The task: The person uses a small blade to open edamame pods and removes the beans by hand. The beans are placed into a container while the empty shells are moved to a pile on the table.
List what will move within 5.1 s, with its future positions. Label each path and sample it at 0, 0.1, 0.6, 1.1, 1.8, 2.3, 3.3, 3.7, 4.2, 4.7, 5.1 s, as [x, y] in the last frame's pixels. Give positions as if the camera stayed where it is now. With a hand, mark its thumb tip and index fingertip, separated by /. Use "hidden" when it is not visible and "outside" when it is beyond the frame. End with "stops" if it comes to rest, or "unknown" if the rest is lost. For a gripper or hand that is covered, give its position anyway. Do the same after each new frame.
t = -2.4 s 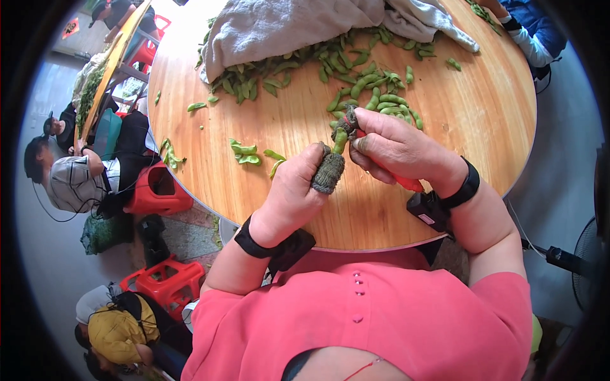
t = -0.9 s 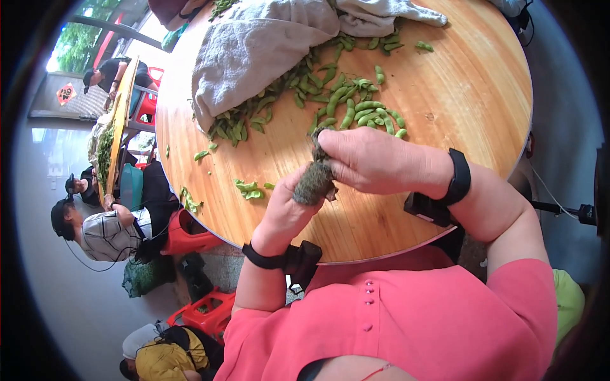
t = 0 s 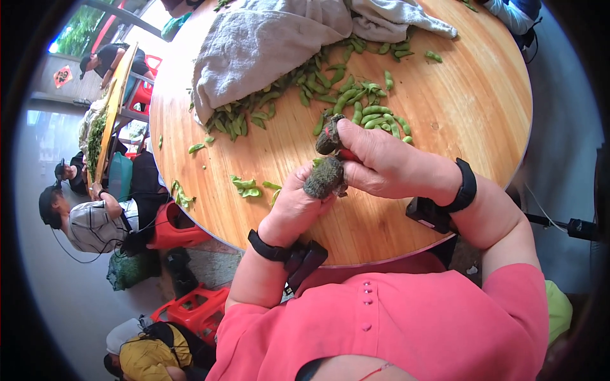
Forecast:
small red-handled blade: [349, 155] [349, 151] [371, 157] [391, 162] [385, 159] [390, 175] [371, 151] [362, 141] [366, 163] [371, 160] [375, 158]
green edamame pod: hidden hidden hidden [333, 130] [334, 135] [338, 143] [337, 152] [345, 145] [344, 167] hidden hidden
handful of shelled beans: hidden hidden [269, 209] hidden hidden hidden hidden hidden hidden [257, 176] hidden
left hand: [332, 171]/[337, 174] [334, 173]/[340, 174] [266, 181]/[281, 185] [303, 155]/[318, 150] [333, 157]/[339, 160] [336, 174]/[342, 165] [330, 165]/[338, 157] [338, 164]/[342, 169] [344, 196]/[356, 193] [247, 146]/[266, 155] [276, 132]/[292, 124]
right hand: [342, 164]/[339, 148] [343, 162]/[338, 145] [325, 148]/[320, 133] [338, 131]/[329, 115] [353, 131]/[344, 135] [352, 140]/[344, 145] [348, 153]/[349, 145] [349, 153]/[339, 138] [357, 178]/[326, 155] [327, 146]/[320, 133] [322, 97]/[313, 91]

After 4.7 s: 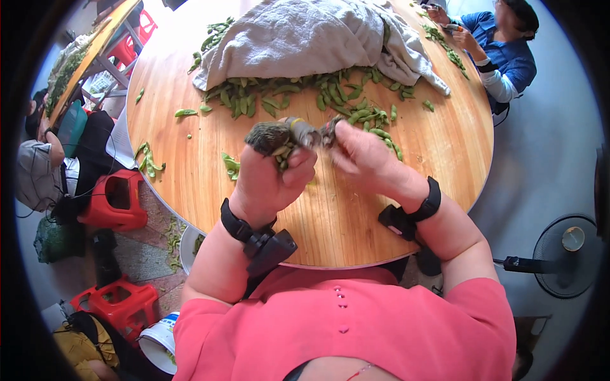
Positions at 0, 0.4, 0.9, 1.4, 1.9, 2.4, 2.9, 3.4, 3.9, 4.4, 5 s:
small red-handled blade: [380, 172] [381, 172] [383, 171] [389, 184] [395, 198] hidden hidden hidden hidden hidden [383, 170]
green edamame pod: hidden hidden [346, 144] [343, 156] [346, 157] [337, 161] [328, 165] [318, 169] hidden hidden hidden
green edamame pod: hidden hidden hidden hidden hidden hidden hidden [343, 137] [349, 141] [339, 129] [355, 151]
handful of shelled beans: [281, 156] hidden hidden hidden hidden hidden hidden [289, 156] [322, 179] hidden hidden
left hand: [281, 123]/[303, 138] [303, 122]/[318, 120] [344, 162]/[352, 160] [336, 171]/[337, 165] [341, 166]/[345, 172] [347, 182]/[349, 180] [341, 175]/[347, 180] [289, 124]/[306, 125] [331, 145]/[340, 175] [329, 145]/[337, 155] [342, 163]/[351, 169]
right hand: [334, 151]/[332, 138] [350, 107]/[346, 99] [369, 133]/[364, 134] [358, 161]/[359, 153] [363, 156]/[351, 158] [356, 173]/[361, 165] [351, 173]/[358, 163] [353, 144]/[360, 136] [361, 139]/[363, 131] [355, 164]/[359, 158] [360, 143]/[357, 146]

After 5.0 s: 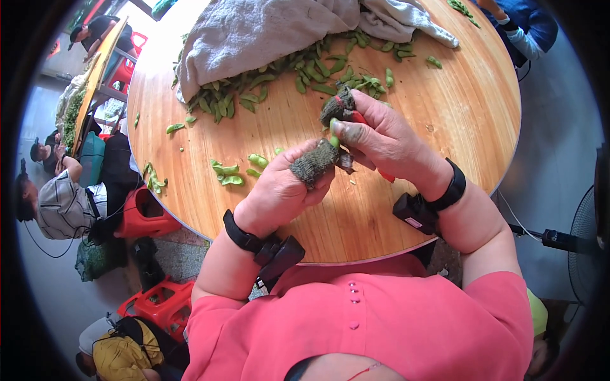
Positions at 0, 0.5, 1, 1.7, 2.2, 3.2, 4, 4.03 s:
small red-handled blade: [372, 152] [381, 165] [397, 177] [394, 162] [392, 168] [389, 180] [394, 177] [394, 177]
green edamame pod: [335, 135] [333, 134] [335, 140] [346, 129] [339, 139] [326, 158] [337, 155] [337, 155]
left hand: [322, 152]/[335, 156] [327, 164]/[330, 158] [328, 166]/[325, 162] [316, 165]/[321, 162] [339, 171]/[347, 165] [340, 161]/[353, 160] [331, 164]/[346, 142] [330, 164]/[346, 144]
right hand: [336, 126]/[336, 129] [354, 135]/[345, 135] [359, 144]/[350, 144] [353, 129]/[352, 134] [342, 160]/[344, 154] [349, 157]/[343, 156] [356, 150]/[345, 148] [356, 151]/[344, 148]

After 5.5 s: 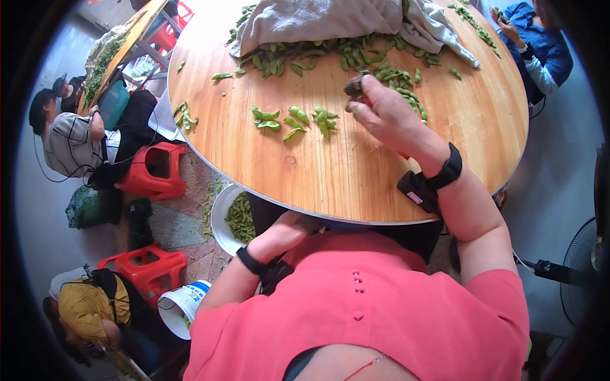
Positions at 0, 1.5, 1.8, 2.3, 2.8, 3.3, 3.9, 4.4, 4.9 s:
small red-handled blade: [381, 129] [416, 93] [420, 96] [441, 82] [429, 92] [416, 102] [419, 122] [416, 132] [420, 148]
green edamame pod: hidden hidden hidden hidden hidden hidden [379, 96] [385, 103] [389, 109]
left hand: [322, 229]/[327, 222] [334, 253]/[339, 239] [358, 161]/[373, 137] [197, 171]/[196, 154] [382, 137]/[383, 128] [377, 100]/[380, 80] [374, 111]/[380, 111] [382, 118]/[389, 113] [376, 128]/[378, 122]
right hand: [357, 105]/[357, 94] [408, 93]/[401, 93] [414, 97]/[412, 100] [431, 85]/[434, 86] [386, 92]/[395, 87] [402, 108]/[408, 101] [403, 93]/[393, 88] [402, 114]/[393, 114] [400, 110]/[385, 100]

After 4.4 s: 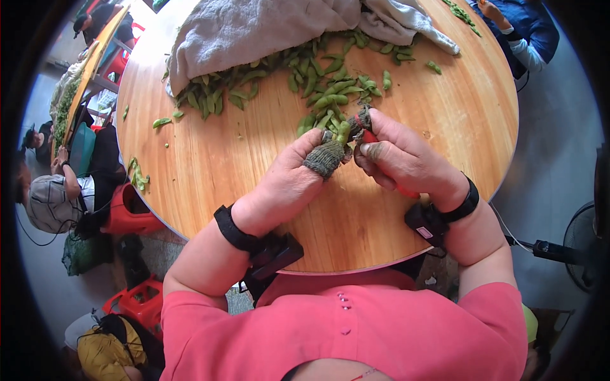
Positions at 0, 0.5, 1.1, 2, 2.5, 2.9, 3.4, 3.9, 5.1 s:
small red-handled blade: [386, 167] [392, 186] [376, 142] [373, 149] [369, 162] [378, 161] [378, 166] hidden [385, 155]
green edamame pod: [342, 133] [348, 139] [355, 149] [349, 161] [341, 164] hidden hidden hidden hidden
green edamame pod: hidden hidden hidden hidden hidden hidden hidden [326, 142] [334, 131]
left hand: [341, 154]/[349, 145] [336, 164]/[337, 157] [351, 175]/[332, 161] [336, 151]/[348, 167] [342, 166]/[353, 158] [349, 178]/[350, 173] [351, 188]/[365, 182] [279, 103]/[296, 105] [338, 154]/[345, 149]
right hand: [365, 146]/[355, 146] [363, 139]/[342, 129] [366, 147]/[363, 146] [359, 157]/[351, 153] [358, 170]/[359, 153] [366, 166]/[353, 149] [365, 180]/[343, 153] [343, 147]/[351, 134] [357, 117]/[352, 114]

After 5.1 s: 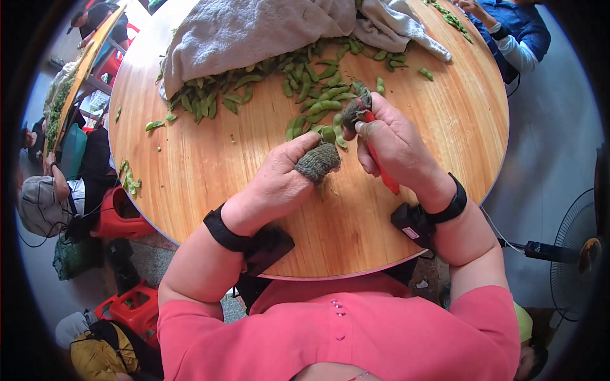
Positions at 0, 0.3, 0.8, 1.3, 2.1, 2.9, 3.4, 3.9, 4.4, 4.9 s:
small red-handled blade: [379, 160] [357, 147] [354, 155] [388, 192] hidden hidden [361, 151] [368, 155] hidden hidden
green edamame pod: [328, 136] [333, 150] [333, 157] [343, 156] hidden [328, 201] stops
green edamame pod: hidden hidden hidden hidden [340, 129] [339, 133] [321, 129] [337, 151] [341, 167] [347, 154]
left hand: [332, 159]/[339, 154] [332, 166]/[328, 177] [329, 175]/[322, 175] [335, 174]/[337, 177] [342, 204]/[336, 205] [283, 120]/[297, 127] [325, 143]/[336, 148] [340, 172]/[339, 176] [330, 192]/[332, 181] [337, 178]/[316, 183]
right hand: [352, 123]/[347, 119] [353, 150]/[345, 148] [352, 162]/[342, 152] [355, 151]/[335, 144] [347, 191]/[351, 182] [348, 140]/[351, 125] [351, 142]/[352, 120] [359, 161]/[355, 155] [353, 172]/[350, 156] [352, 159]/[345, 153]

